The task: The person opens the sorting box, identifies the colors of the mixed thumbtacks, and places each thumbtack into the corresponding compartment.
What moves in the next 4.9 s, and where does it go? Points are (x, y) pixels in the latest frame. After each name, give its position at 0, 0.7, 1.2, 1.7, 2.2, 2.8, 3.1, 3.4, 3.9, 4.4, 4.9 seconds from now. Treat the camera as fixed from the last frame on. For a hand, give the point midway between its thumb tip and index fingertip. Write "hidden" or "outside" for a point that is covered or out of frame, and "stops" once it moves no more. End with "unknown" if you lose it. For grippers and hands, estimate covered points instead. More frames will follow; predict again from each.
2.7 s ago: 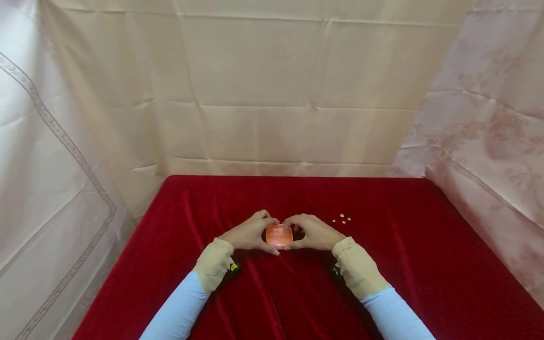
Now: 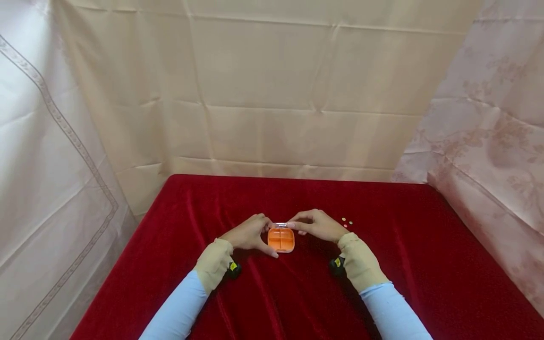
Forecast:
right hand: (289, 226) (290, 221) (289, 218) (296, 212) (333, 208) (338, 213) (340, 216) (338, 220) (338, 222) (336, 223) (336, 217)

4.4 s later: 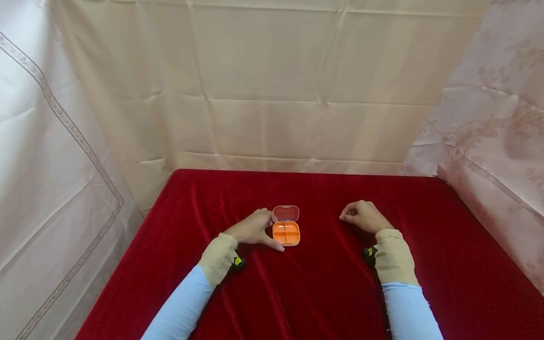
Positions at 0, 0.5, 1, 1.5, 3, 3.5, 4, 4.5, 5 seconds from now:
small pale round thumbtack: (340, 218) (341, 210) (348, 198) (349, 199) (337, 204) (333, 204) (330, 205) (327, 207) (324, 208)
right hand: (342, 218) (342, 212) (348, 203) (350, 203) (339, 205) (335, 206) (333, 207) (330, 209) (327, 210)

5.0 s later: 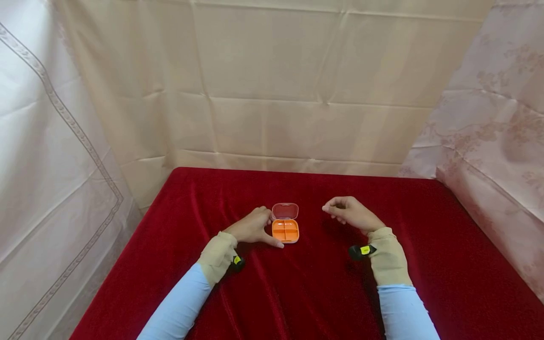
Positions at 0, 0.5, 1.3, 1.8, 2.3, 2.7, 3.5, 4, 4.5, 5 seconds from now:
small pale round thumbtack: (323, 208) (321, 208) (317, 210) (315, 211) (311, 212) (309, 214) (304, 217) (300, 220) (297, 221) (292, 225)
right hand: (326, 210) (324, 210) (320, 212) (317, 212) (314, 214) (312, 215) (306, 219) (303, 221) (299, 224) (295, 227)

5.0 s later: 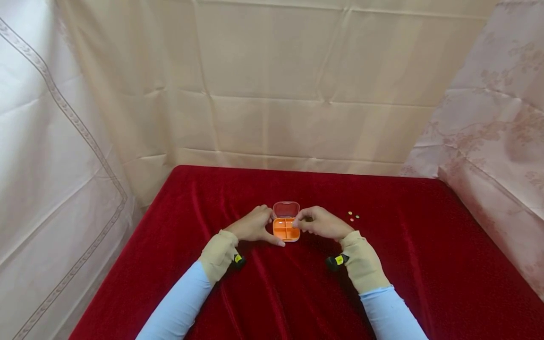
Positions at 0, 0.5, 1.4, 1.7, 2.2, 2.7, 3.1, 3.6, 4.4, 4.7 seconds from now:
small pale round thumbtack: (292, 224) (288, 227) (282, 230) (281, 231) (281, 234) stops
right hand: (296, 226) (290, 228) (283, 232) (283, 232) (282, 234) (281, 233) (287, 230) (295, 229) (303, 224) (306, 222)

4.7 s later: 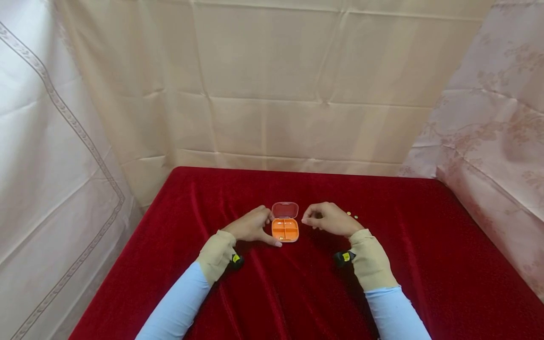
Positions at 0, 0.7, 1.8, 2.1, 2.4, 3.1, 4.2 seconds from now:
right hand: (304, 222) (313, 217) (329, 213) (335, 211) (341, 210) (349, 210) (351, 220)

